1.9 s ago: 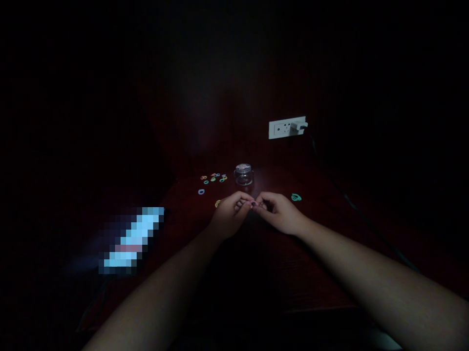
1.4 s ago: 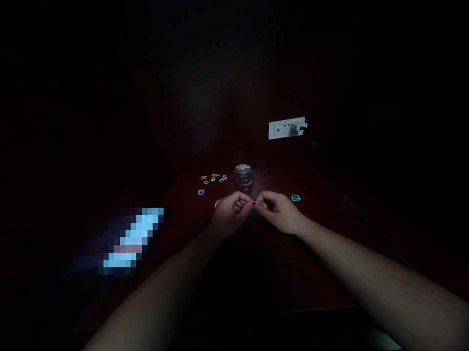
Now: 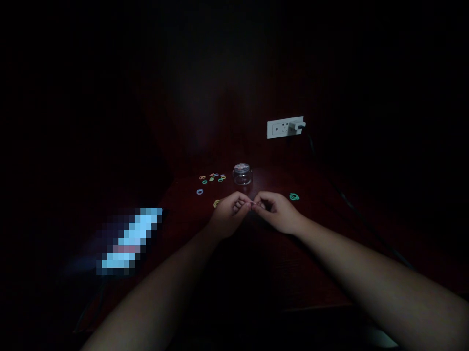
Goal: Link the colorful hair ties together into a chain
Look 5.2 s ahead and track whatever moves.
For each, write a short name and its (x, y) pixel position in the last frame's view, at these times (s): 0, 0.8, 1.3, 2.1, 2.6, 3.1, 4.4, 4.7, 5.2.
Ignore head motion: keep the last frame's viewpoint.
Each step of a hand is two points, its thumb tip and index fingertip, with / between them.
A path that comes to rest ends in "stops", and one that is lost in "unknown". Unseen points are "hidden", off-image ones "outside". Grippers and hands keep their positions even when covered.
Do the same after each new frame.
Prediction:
pink hair tie: (252, 203) (253, 204) (253, 205) (253, 204) (253, 205) (253, 205) (252, 204) (236, 193) (234, 197)
left hand: (251, 206)/(251, 206) (253, 207)/(252, 208) (253, 207)/(252, 208) (254, 208)/(252, 209) (253, 208)/(251, 210) (254, 208)/(252, 209) (250, 205)/(250, 206) (235, 194)/(236, 195) (234, 198)/(233, 197)

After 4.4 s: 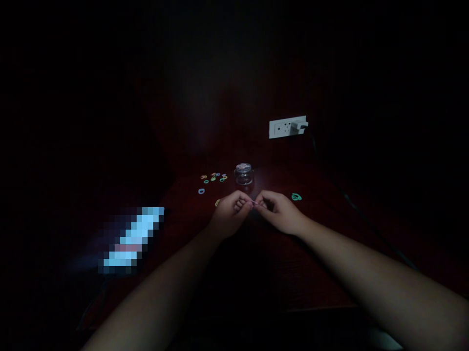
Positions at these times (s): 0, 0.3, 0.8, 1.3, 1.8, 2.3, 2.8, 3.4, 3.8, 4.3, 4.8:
pink hair tie: (254, 203) (238, 193) (235, 196) (237, 201) stops
lavender hair tie: (202, 191) (202, 191) (202, 191) (202, 191) (202, 191) (202, 191) (202, 191) (201, 189) (202, 188) (203, 187) (214, 183)
left hand: (252, 204)/(252, 205) (236, 193)/(237, 194) (235, 197)/(234, 197) (237, 199)/(236, 195) (199, 191)/(197, 185) (202, 192)/(199, 188) (201, 191)/(200, 191) (199, 187)/(198, 189) (198, 189)/(200, 187) (199, 190)/(202, 185) (215, 186)/(210, 182)

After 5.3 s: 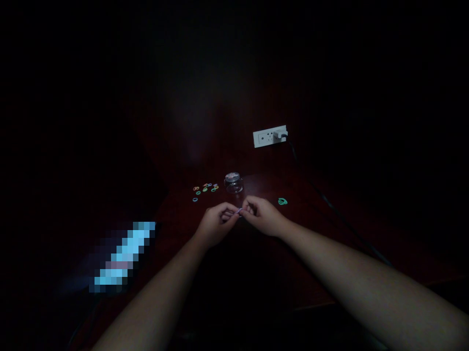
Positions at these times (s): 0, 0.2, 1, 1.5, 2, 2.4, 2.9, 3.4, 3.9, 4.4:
left hand: (240, 217)/(240, 214) (239, 216)/(239, 215) (235, 211)/(236, 211) (224, 205)/(229, 202) (239, 221)/(241, 209) (246, 227)/(247, 211) (242, 222)/(245, 215) (238, 215)/(238, 209) stops
right hand: (241, 213)/(245, 214) (242, 211)/(246, 214) (243, 213)/(244, 214) (244, 214)/(245, 213) (243, 211)/(247, 218) (242, 216)/(250, 226) (241, 218)/(248, 226) (244, 216)/(241, 209) (242, 213)/(242, 215) (242, 214)/(239, 208)

